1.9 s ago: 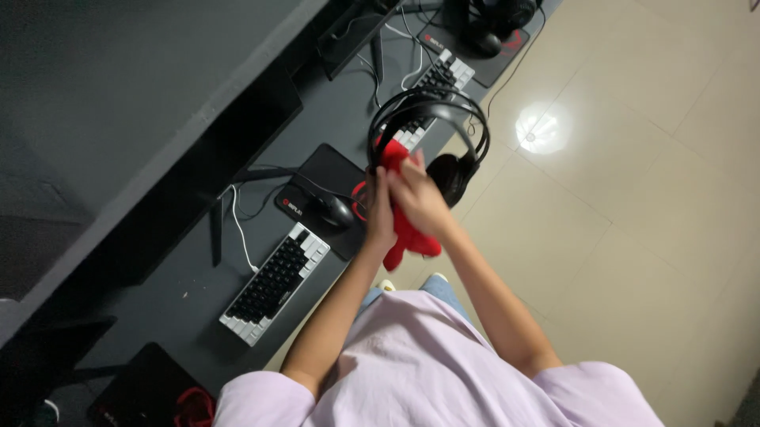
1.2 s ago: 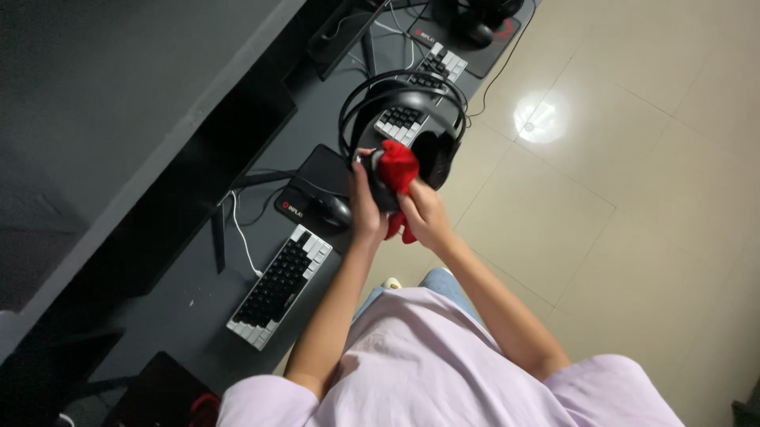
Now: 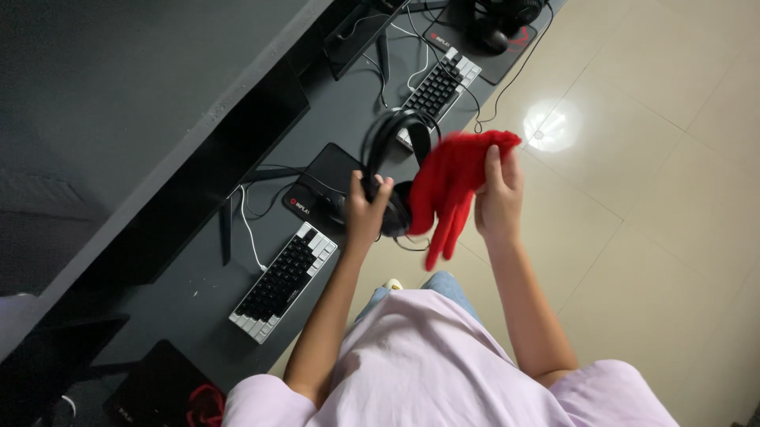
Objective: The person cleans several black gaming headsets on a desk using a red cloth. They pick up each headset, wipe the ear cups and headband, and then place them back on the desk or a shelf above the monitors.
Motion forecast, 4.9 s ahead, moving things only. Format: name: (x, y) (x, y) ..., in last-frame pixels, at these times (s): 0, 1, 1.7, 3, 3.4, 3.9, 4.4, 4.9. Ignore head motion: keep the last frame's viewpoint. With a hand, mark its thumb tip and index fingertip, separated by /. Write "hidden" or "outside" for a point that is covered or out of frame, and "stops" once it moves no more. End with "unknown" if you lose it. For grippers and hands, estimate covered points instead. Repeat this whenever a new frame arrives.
black gaming headset: (395, 172) (397, 205) (410, 218) (416, 210) (393, 198) (364, 207) (359, 197) (358, 204)
red cloth: (451, 184) (418, 177) (425, 188) (478, 199) (455, 226) (434, 236) (465, 244) (472, 219)
left hand: (389, 181)/(374, 179) (404, 218)/(394, 187) (415, 229)/(406, 204) (406, 192)/(391, 187) (357, 179)/(367, 184) (313, 185)/(323, 180) (319, 165)/(322, 167) (312, 177)/(322, 182)
right hand: (493, 153)/(485, 139) (409, 211)/(405, 199) (422, 207)/(419, 195) (489, 199)/(481, 181) (449, 227)/(441, 223) (429, 239)/(431, 240) (456, 231)/(448, 223) (470, 229)/(470, 213)

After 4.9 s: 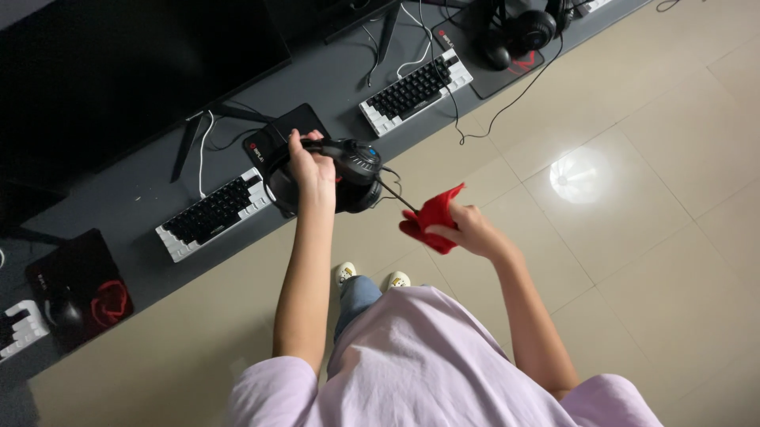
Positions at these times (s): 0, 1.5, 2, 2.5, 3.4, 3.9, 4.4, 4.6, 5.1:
black gaming headset: (330, 172) (349, 99) outside outside outside outside hidden hidden hidden
red cloth: (435, 221) (390, 189) (330, 74) outside (322, 3) (408, 150) (416, 182) (403, 179) (396, 208)
black gaming headset: (527, 23) (527, 23) (527, 23) (527, 23) (527, 23) (527, 23) (527, 23) (527, 23) (313, 110)
left hand: (293, 130)/(302, 138) (334, 158)/(283, 105) (264, 18)/outside outside outside (397, 132)/(401, 122) (425, 141)/(426, 147) (398, 113)/(401, 119) (335, 109)/(328, 108)
right hand: (430, 230)/(436, 214) (398, 119)/(381, 129) outside outside outside (419, 132)/(416, 115) (425, 204)/(416, 195) (429, 201)/(426, 188) (400, 191)/(402, 175)

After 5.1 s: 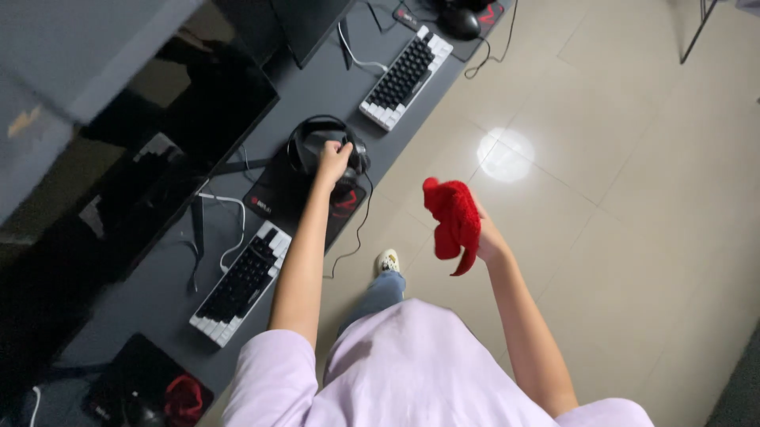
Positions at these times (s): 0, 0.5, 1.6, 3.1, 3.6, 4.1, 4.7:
red cloth: (454, 221) (425, 205) (463, 186) (462, 194) (473, 199) (465, 151) (460, 217)
black gaming headset: (327, 152) (336, 173) (411, 155) (443, 222) (437, 222) (427, 192) (407, 211)
left hand: (350, 144)/(342, 145) (353, 177)/(353, 178) (431, 190)/(433, 166) (456, 239)/(448, 221) (405, 237)/(408, 227) (468, 227)/(452, 208) (365, 221)/(375, 161)
right hand: (453, 203)/(446, 186) (430, 193)/(427, 171) (474, 208)/(460, 195) (446, 139)/(429, 140) (468, 143)/(448, 154) (465, 149)/(464, 153) (462, 196)/(442, 172)

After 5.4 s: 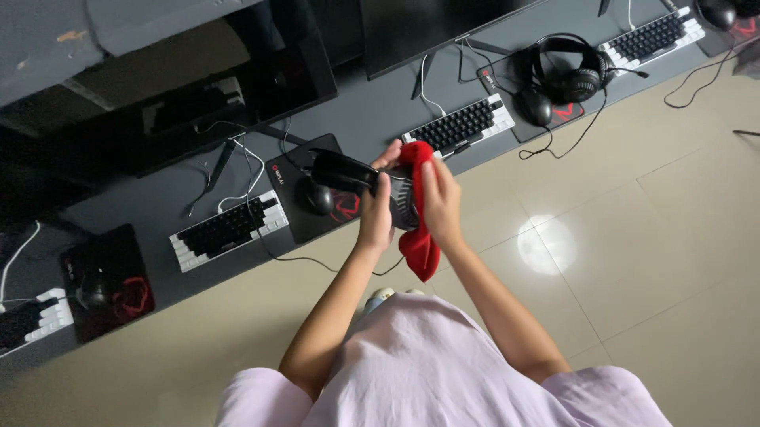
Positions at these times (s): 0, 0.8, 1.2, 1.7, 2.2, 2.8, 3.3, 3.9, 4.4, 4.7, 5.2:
red cloth: (418, 213) (402, 222) (385, 224) (373, 220) (385, 191) (409, 251) (431, 214) (416, 202) (417, 216) (417, 205) (410, 208)
black gaming headset: (368, 187) (363, 174) (395, 160) (381, 150) (387, 150) (394, 187) (385, 180) (405, 148) (422, 159) (413, 151) (409, 152)
left hand: (387, 173)/(400, 149) (378, 178)/(371, 168) (380, 182)/(375, 181) (347, 162)/(347, 155) (342, 165)/(363, 146) (347, 185)/(387, 182) (356, 191)/(378, 187) (363, 177)/(365, 160) (384, 183)/(372, 166) (368, 170)/(373, 158) (361, 171)/(369, 161)
right hand: (425, 165)/(418, 155) (401, 199)/(397, 180) (391, 205)/(374, 206) (368, 209)/(358, 185) (384, 217)/(384, 190) (443, 186)/(418, 180) (445, 178)/(440, 176) (378, 201)/(371, 175) (399, 181)/(383, 177) (405, 219)/(403, 200) (411, 213)/(401, 210)

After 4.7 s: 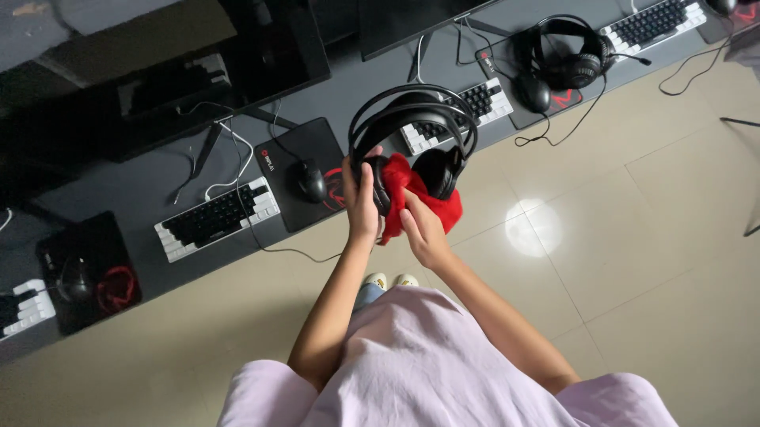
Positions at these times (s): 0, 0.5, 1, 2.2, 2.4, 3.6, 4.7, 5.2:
red cloth: (416, 199) (407, 202) (435, 159) (425, 194) (429, 193) (405, 231) (416, 253) (408, 209)
black gaming headset: (413, 145) (409, 146) (411, 186) (407, 198) (401, 200) (350, 174) (308, 178) (309, 183)
left hand: (366, 165)/(370, 151) (359, 165)/(367, 154) (412, 188)/(388, 179) (419, 206)/(406, 192) (414, 217)/(402, 199) (304, 144)/(315, 150) (340, 152)/(295, 133) (341, 160)/(302, 141)
right hand: (403, 214)/(400, 194) (409, 208)/(398, 204) (422, 194)/(427, 163) (433, 171)/(432, 170) (437, 169)/(433, 181) (410, 205)/(394, 211) (413, 236)/(409, 228) (406, 195)/(402, 175)

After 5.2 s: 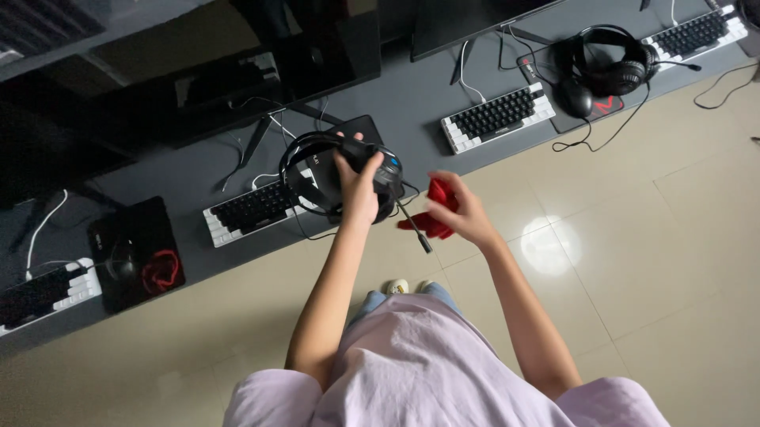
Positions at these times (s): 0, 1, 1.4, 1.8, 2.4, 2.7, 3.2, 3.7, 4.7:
red cloth: (436, 211) (416, 232) (430, 199) (446, 164) outside outside outside outside (446, 186)
black gaming headset: (342, 176) (380, 172) (394, 138) (437, 55) outside outside outside outside hidden
left hand: (375, 156)/(339, 135) (335, 199)/(329, 181) (414, 210)/(360, 153) (433, 141)/(385, 60) outside outside outside outside (465, 128)/(465, 135)
right hand: (436, 196)/(434, 177) (407, 197)/(413, 169) (433, 161)/(432, 150) (476, 121)/(489, 80) outside outside outside outside (463, 216)/(457, 213)

